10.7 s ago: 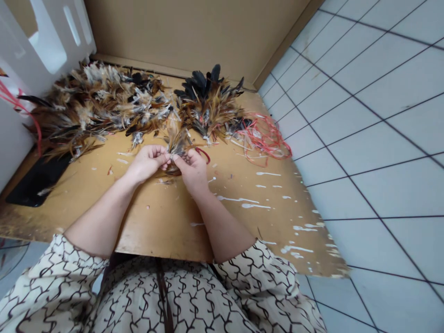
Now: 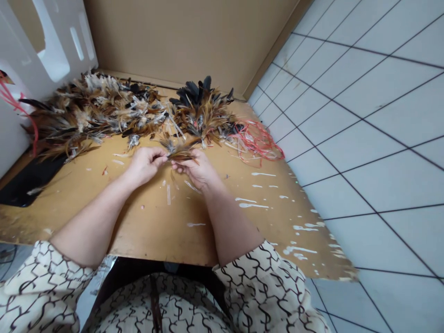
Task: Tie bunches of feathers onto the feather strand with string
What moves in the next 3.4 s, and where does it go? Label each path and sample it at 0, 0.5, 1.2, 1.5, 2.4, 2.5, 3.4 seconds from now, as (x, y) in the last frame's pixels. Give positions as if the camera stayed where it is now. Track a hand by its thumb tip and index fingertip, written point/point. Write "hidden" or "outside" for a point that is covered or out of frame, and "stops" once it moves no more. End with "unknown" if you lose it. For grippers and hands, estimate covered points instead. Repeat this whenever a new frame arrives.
small brown feather bunch: (178, 151) (165, 135) (169, 136) (171, 139) (172, 140) (173, 140) (182, 147)
left hand: (165, 160)/(166, 165) (159, 149)/(158, 153) (163, 152)/(162, 156) (168, 152)/(163, 157) (169, 156)/(167, 158) (170, 159)/(168, 159) (181, 161)/(173, 163)
right hand: (172, 160)/(175, 158) (175, 182)/(178, 184) (177, 183)/(175, 186) (171, 163)/(171, 163) (162, 157)/(171, 153) (162, 157)/(169, 154) (168, 152)/(172, 159)

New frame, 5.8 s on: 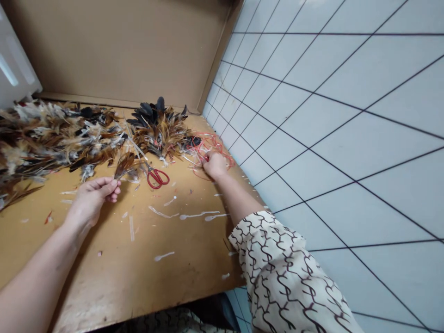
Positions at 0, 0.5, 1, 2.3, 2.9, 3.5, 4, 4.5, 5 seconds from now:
small brown feather bunch: (125, 166) (126, 166) (126, 167) (122, 164) (139, 173) (129, 170) (142, 174) (127, 167) (102, 156)
tangle of red and white strings: (210, 153) (209, 168) stops
short white string piece: hidden hidden hidden (203, 160) (138, 193) (137, 190) (137, 194) (126, 196) (84, 255)
left hand: (125, 184)/(119, 184) (126, 188)/(119, 185) (125, 190)/(120, 185) (125, 186)/(117, 183) (134, 194)/(131, 193) (130, 189)/(125, 188) (136, 195)/(131, 195) (121, 186)/(123, 186) (98, 177)/(95, 174)
right hand: (203, 159)/(202, 161) (211, 161)/(213, 169) (206, 164)/(214, 164) (205, 156)/(206, 155) (135, 181)/(137, 183) (138, 177)/(137, 190) (134, 184)/(133, 197) (128, 189)/(127, 197) (88, 247)/(78, 251)

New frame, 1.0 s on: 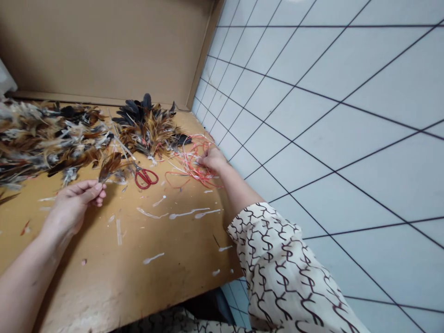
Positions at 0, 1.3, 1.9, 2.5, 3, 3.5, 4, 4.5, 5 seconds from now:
small brown feather bunch: (110, 167) (105, 165) (124, 173) (112, 170) (128, 174) (111, 167) (80, 157) (77, 152) (107, 169)
short white string piece: hidden (190, 156) (124, 194) (123, 191) (123, 195) (111, 198) (66, 264) hidden hidden
left hand: (109, 192)/(104, 187) (109, 188)/(101, 185) (118, 195)/(115, 195) (114, 190)/(108, 190) (121, 196)/(115, 197) (106, 188)/(107, 188) (78, 180)/(73, 177) (71, 182)/(68, 177) (105, 189)/(102, 189)
right hand: (196, 160)/(203, 160) (192, 152)/(193, 151) (121, 182)/(123, 183) (123, 178)/(123, 191) (120, 184)/(120, 198) (114, 190)/(113, 199) (70, 255)/(59, 260) (82, 274)/(61, 270) (212, 178)/(210, 176)

